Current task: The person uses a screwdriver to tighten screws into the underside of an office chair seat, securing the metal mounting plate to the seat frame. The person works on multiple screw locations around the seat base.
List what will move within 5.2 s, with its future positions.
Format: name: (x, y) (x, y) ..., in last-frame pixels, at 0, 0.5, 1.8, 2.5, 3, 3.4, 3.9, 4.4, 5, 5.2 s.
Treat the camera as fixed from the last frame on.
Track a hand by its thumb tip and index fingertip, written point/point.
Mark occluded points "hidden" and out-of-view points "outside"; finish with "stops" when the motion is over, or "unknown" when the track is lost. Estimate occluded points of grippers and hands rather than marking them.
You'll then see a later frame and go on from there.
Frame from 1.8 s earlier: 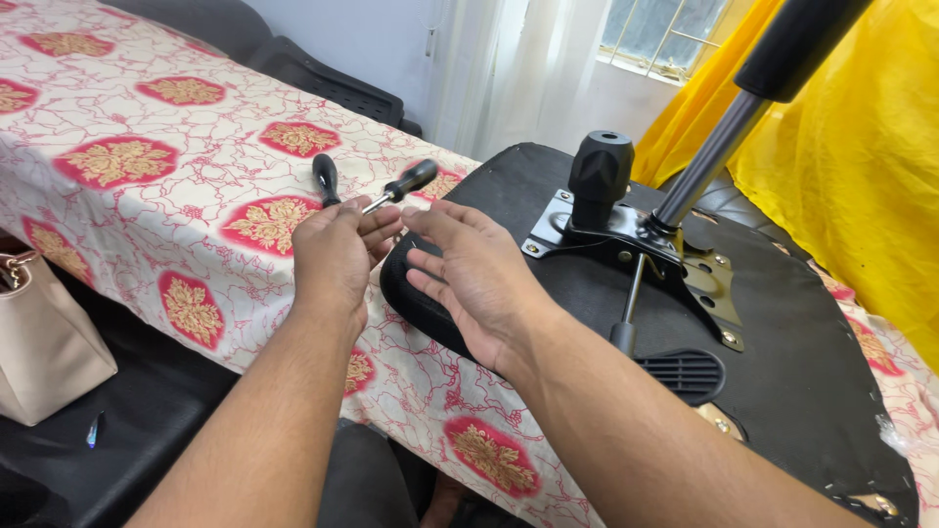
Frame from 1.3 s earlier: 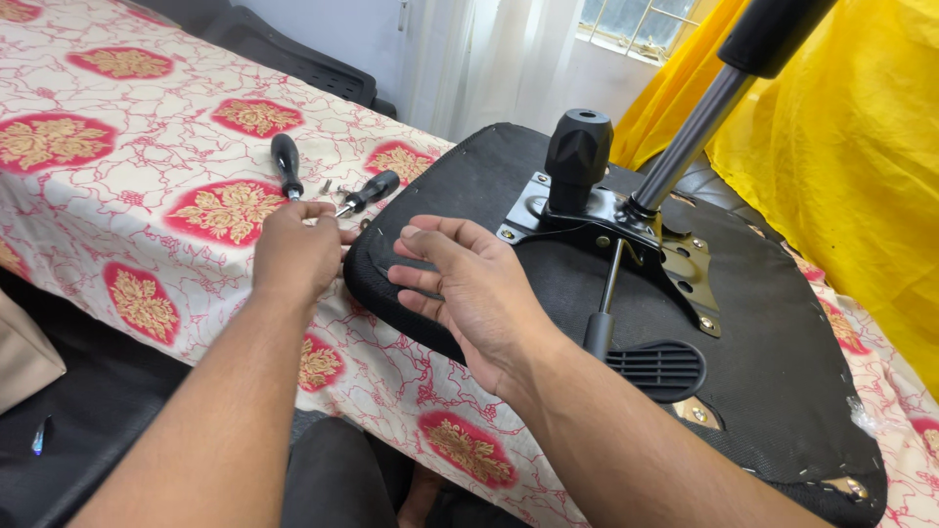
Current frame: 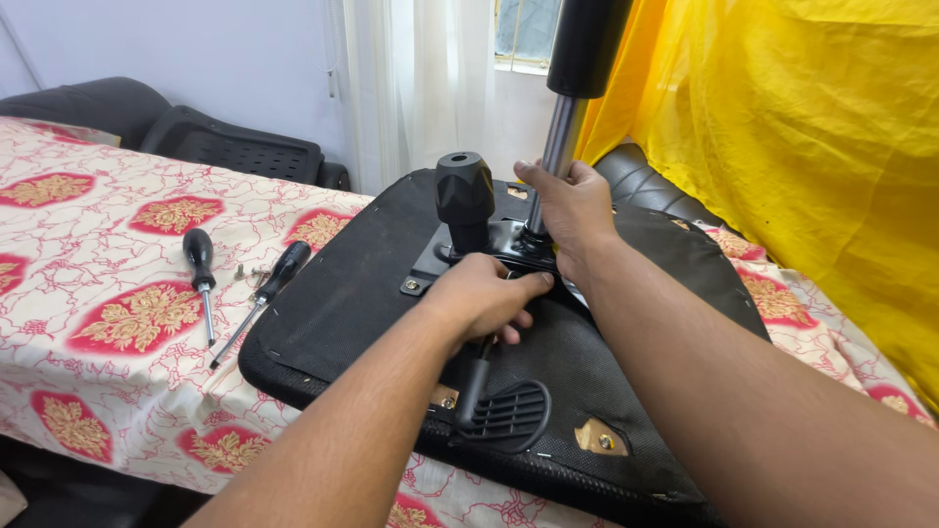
black office chair seat with mounting plate and gas lift: (516, 301) (517, 301) (595, 342) (572, 342) (563, 354) (578, 347) (573, 333) (564, 318) (548, 295) (548, 289)
left hand: (548, 279)/(529, 303) (543, 277)/(541, 287) (462, 275)/(449, 243) (466, 221)/(460, 221) (583, 333)/(552, 266) (545, 294)/(549, 249) (534, 275)/(522, 237) (523, 250)/(513, 226) (528, 227)/(513, 214) (529, 225)/(522, 215)
right hand: (521, 165)/(532, 170) (516, 150)/(528, 178) (583, 135)/(590, 156) (573, 134)/(581, 158) (579, 145)/(592, 172) (571, 138)/(583, 168) (559, 134)/(569, 156) (571, 122)/(578, 145) stops

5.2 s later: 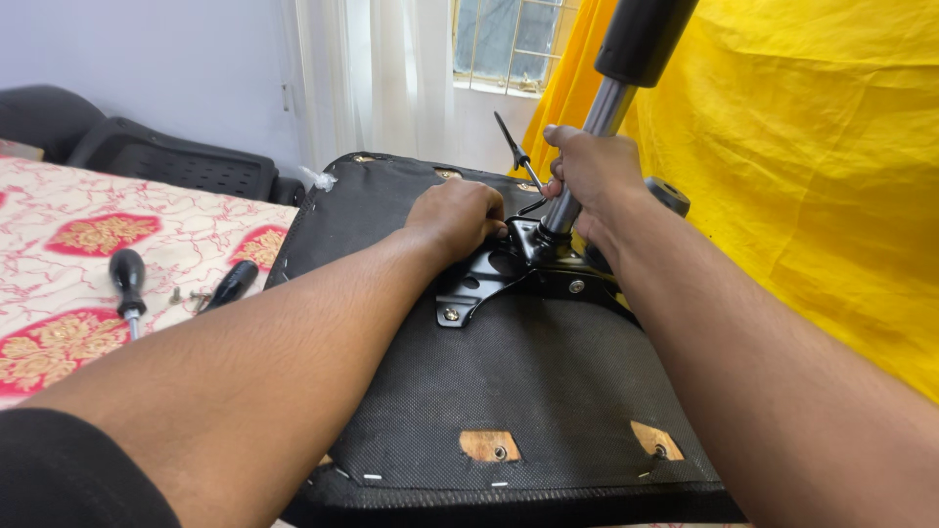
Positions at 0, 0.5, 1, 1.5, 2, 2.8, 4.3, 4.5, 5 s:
long black-handled screwdriver: (217, 301) (217, 301) (217, 301) (217, 301) (217, 301) (101, 326) (238, 320) (269, 310) (414, 365)
black office chair seat with mounting plate and gas lift: (528, 299) (530, 297) (528, 297) (509, 288) (547, 321) stops
left hand: (505, 232)/(497, 221) (506, 231)/(502, 224) (505, 228)/(502, 224) (466, 255)/(473, 248) (306, 283)/(314, 278) (174, 337)/(151, 326) (188, 251)/(181, 244) (250, 241)/(252, 240) (379, 314)/(381, 310)
right hand: (550, 129)/(558, 144) (540, 143)/(546, 154) (532, 141)/(541, 156) (500, 168)/(539, 147) (313, 259)/(313, 252) (265, 299)/(267, 299) (317, 262)/(320, 260) (353, 245)/(361, 249) (461, 269)/(479, 235)

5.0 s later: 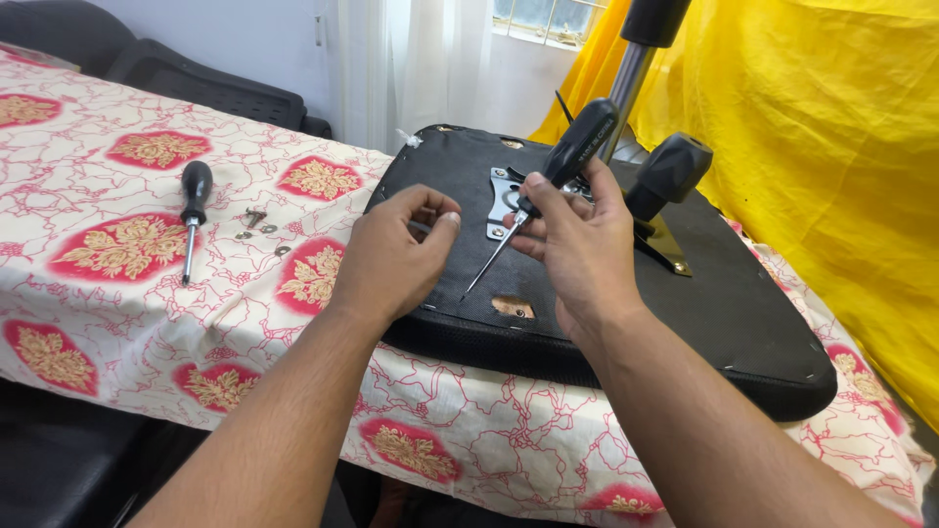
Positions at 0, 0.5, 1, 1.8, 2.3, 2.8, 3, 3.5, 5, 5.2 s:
long black-handled screwdriver: (530, 207) (478, 188) (447, 182) (435, 185) (402, 185) (392, 183) (389, 182) (383, 184) (405, 179) (406, 177)
small metal screw: hidden (396, 276) (384, 284) (389, 284) (384, 286) (383, 287) (382, 288) hidden (404, 303) (404, 303)
left hand: (452, 219)/(451, 219) (391, 282)/(399, 264) (372, 287)/(385, 269) (392, 288)/(387, 271) (392, 291)/(385, 276) (389, 292)/(386, 285) (386, 291)/(383, 279) (401, 257)/(379, 224) (461, 152)/(377, 90) (457, 142)/(388, 102)
right hand: (533, 178)/(548, 155) (481, 168)/(544, 108) (449, 161)/(504, 93) (432, 159)/(485, 84) (392, 173)/(478, 33) (393, 91)/outside (383, 93)/(392, 13) (388, 63)/(374, 15) (427, 52)/(410, 26) (417, 51)/(403, 24)

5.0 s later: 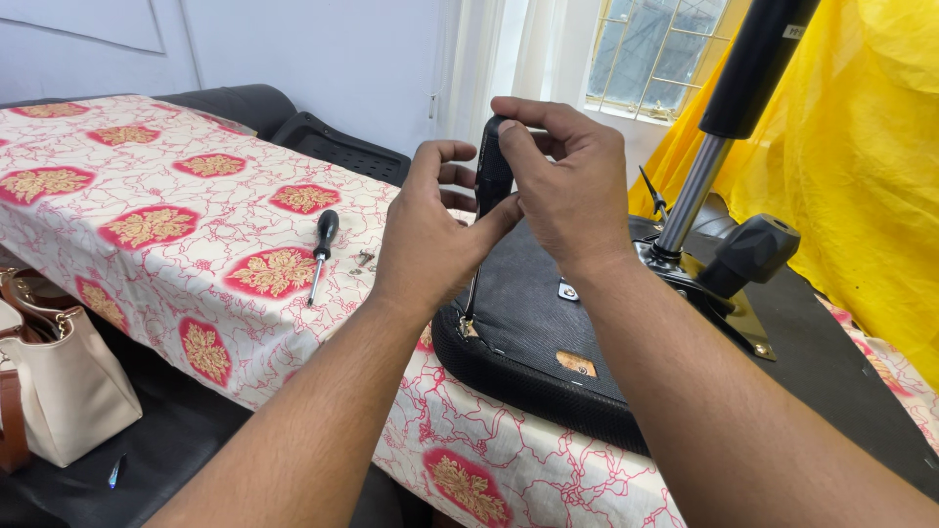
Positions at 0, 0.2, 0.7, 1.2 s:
long black-handled screwdriver: (483, 223) (484, 221) (477, 243) (476, 236)
left hand: (528, 205)/(469, 156) (525, 197)/(476, 165) (492, 187)/(473, 175) (504, 205)/(472, 175)
right hand: (508, 131)/(498, 113) (500, 132)/(493, 112) (458, 149)/(463, 131) (482, 141)/(467, 121)

